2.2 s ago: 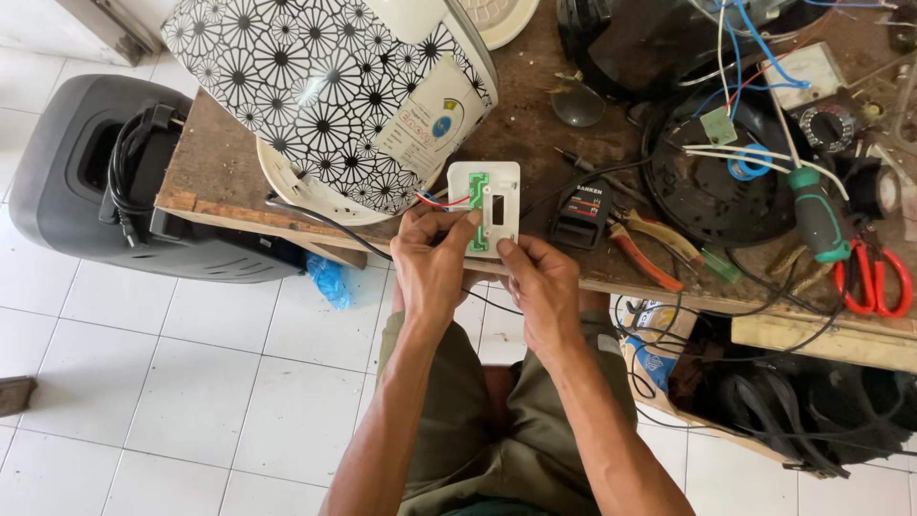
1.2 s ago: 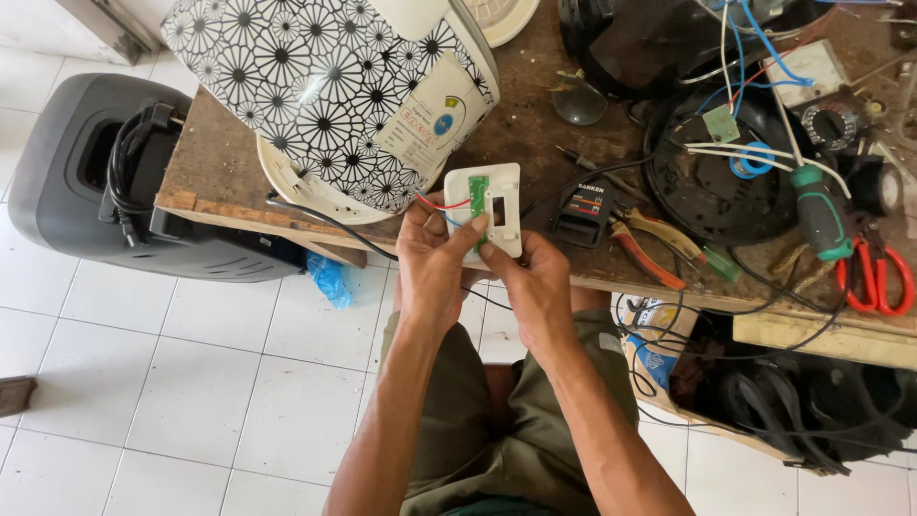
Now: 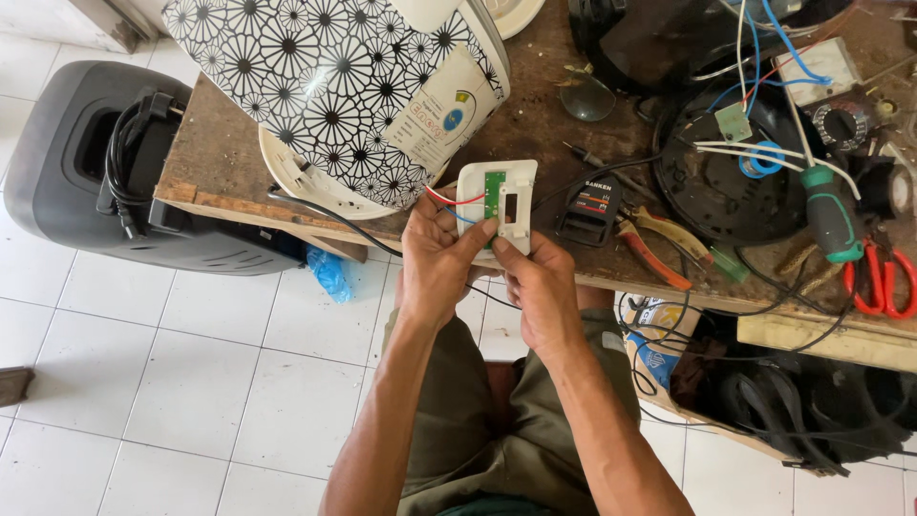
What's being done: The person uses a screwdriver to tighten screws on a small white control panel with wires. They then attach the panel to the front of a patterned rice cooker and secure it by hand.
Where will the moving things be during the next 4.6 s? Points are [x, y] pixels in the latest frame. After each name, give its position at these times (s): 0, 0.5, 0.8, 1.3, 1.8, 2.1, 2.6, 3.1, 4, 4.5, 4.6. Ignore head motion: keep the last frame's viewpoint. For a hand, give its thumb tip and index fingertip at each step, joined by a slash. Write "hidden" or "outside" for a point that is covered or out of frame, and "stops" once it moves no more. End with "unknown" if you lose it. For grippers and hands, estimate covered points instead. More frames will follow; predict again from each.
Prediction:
white control panel with green circuit board: [496, 209] [495, 209] [493, 209] [492, 211] [492, 211] [492, 211] [492, 213] [490, 210] [481, 196] stops
left hand: [494, 214]/[470, 189] [491, 210]/[467, 191] [488, 213]/[463, 193] [487, 215]/[463, 197] [487, 219]/[462, 200] [490, 220]/[468, 197] [487, 223]/[467, 199] [475, 225]/[456, 204] [473, 220]/[445, 198] [480, 215]/[448, 194] [469, 221]/[440, 202]
right hand: [493, 235]/[501, 248] [546, 267]/[544, 238] [575, 242]/[573, 229] [572, 197]/[564, 182] [525, 209]/[518, 201] [497, 219]/[492, 205] [496, 216]/[493, 207] [494, 211]/[499, 209] stops

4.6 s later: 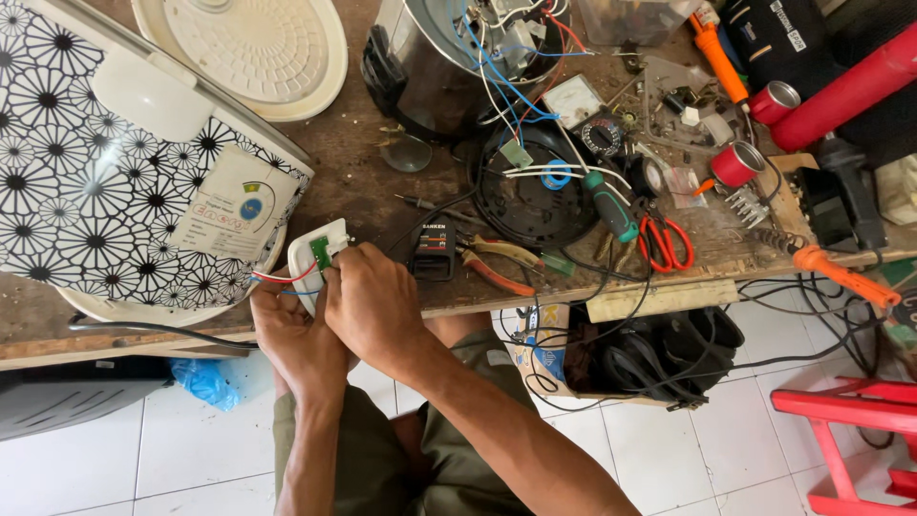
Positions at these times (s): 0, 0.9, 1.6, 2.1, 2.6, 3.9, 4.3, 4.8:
green and gray screwdriver: [602, 195] [602, 195] [602, 195] [602, 195] [602, 195] [697, 211] [709, 220] [574, 311]
left hand: [319, 290]/[284, 280] [328, 283]/[290, 271] [329, 283]/[286, 274] [333, 285]/[292, 272] stops
right hand: [330, 273]/[339, 275] [332, 269]/[338, 277] [328, 271]/[340, 280] [332, 270]/[343, 289] [491, 232]/[494, 227] [680, 199]/[757, 170] [622, 234]/[616, 236] [456, 290]/[441, 282]

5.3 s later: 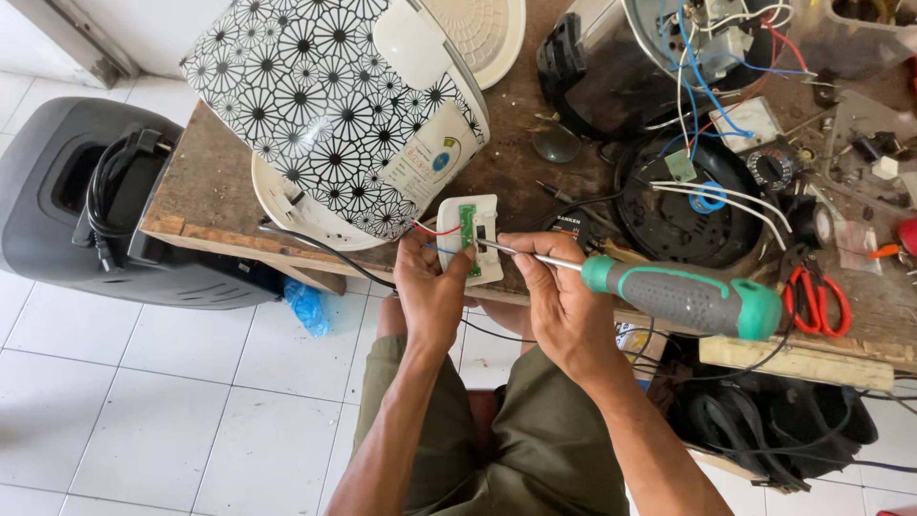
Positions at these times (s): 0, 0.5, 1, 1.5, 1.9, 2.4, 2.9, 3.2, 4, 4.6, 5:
green and gray screwdriver: [638, 284] [623, 264] [620, 277] [628, 293] [622, 290] [604, 297] [614, 282] [617, 250] [706, 267] [731, 347] [627, 339]
right hand: [525, 251]/[509, 243] [516, 242]/[500, 236] [516, 249]/[503, 245] [517, 254]/[504, 248] [514, 256]/[501, 248] [505, 257]/[493, 254] [511, 251]/[498, 246] [505, 239]/[505, 239] [575, 231]/[573, 230] [623, 346]/[612, 348] [609, 398]/[597, 412]

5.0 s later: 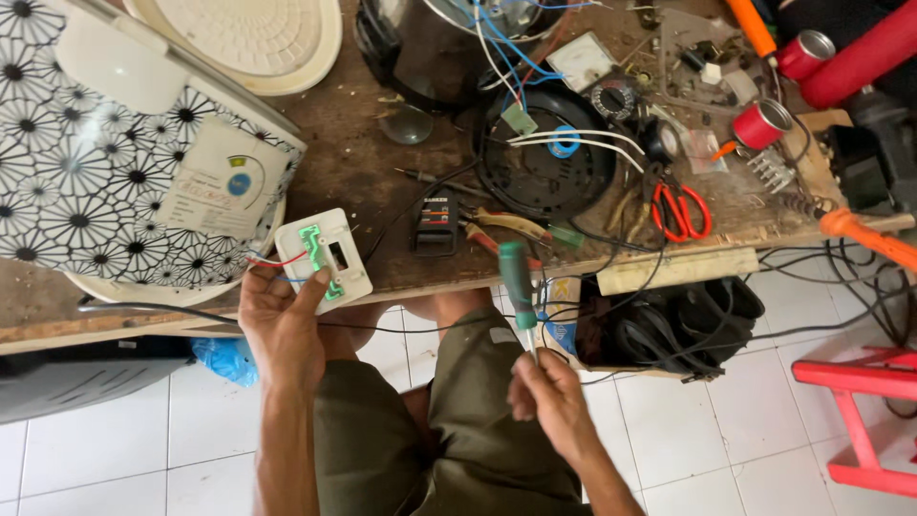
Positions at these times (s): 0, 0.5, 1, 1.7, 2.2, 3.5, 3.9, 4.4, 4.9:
green and gray screwdriver: [521, 301] [699, 186] [691, 140] [700, 140] stops
round black plastic base cover: [542, 155] [542, 155] [542, 155] [542, 155] [542, 155] [542, 150] [560, 135] [535, 157] [517, 156]
left hand: [325, 271]/[288, 258] [324, 271]/[281, 272] [325, 266]/[283, 265] [325, 269]/[284, 264] [317, 268]/[279, 256] [317, 268]/[276, 252] [311, 267]/[269, 270] stops
right hand: [522, 362]/[516, 378] [678, 255]/[670, 233] [674, 213]/[681, 194] [578, 214]/[575, 189] [572, 230]/[590, 188] [562, 217]/[583, 202] [592, 201]/[610, 177] [538, 222]/[563, 208] [517, 224]/[546, 197]

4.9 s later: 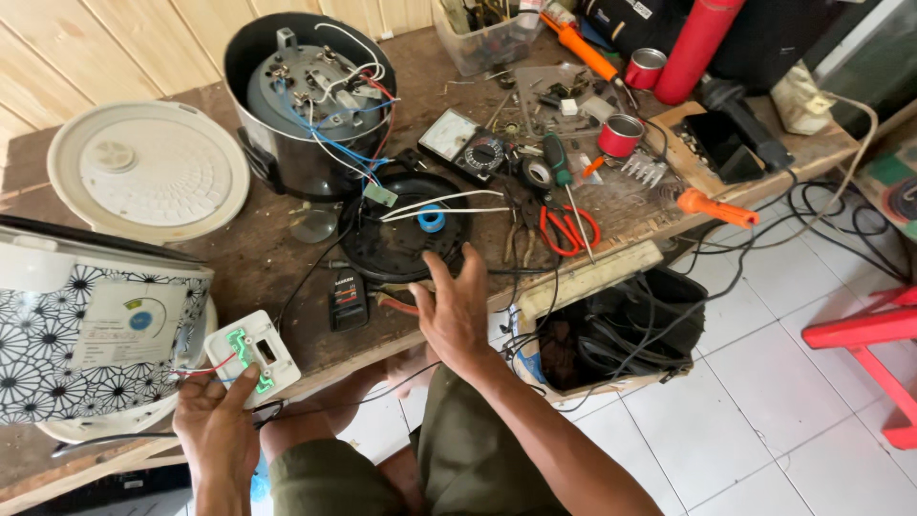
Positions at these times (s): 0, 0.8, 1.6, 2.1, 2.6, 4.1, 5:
left hand: [253, 371]/[210, 383] [253, 365]/[217, 367] [258, 356]/[226, 351] [256, 356]/[226, 340] [258, 350]/[227, 335] [258, 383]/[232, 367] [243, 375]/[219, 363]
right hand: [413, 284]/[429, 255] [582, 232]/[585, 225] [582, 237]/[578, 216] [335, 472]/[356, 461] [410, 498]/[418, 504] [527, 274]/[532, 249] unknown

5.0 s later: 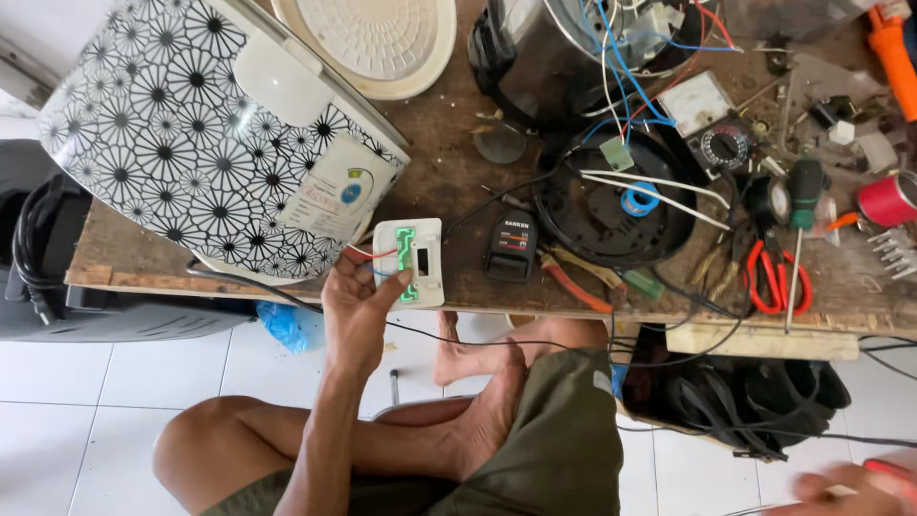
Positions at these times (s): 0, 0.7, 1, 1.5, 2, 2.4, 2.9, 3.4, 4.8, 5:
white control panel with green circuit board: [408, 262] [398, 261] [391, 261] [417, 241] [419, 244] [417, 248] stops
long black and white screwdriver with orange cap: hidden [719, 449] [671, 474] [665, 348] [629, 355] [601, 384] [592, 390] [601, 399] [606, 325] [606, 328]
left hand: [409, 274]/[388, 249] [388, 276]/[367, 262] [381, 278]/[351, 276] [421, 251]/[390, 225] [417, 256]/[390, 236] [417, 258]/[391, 237] [421, 256]/[394, 233] stops

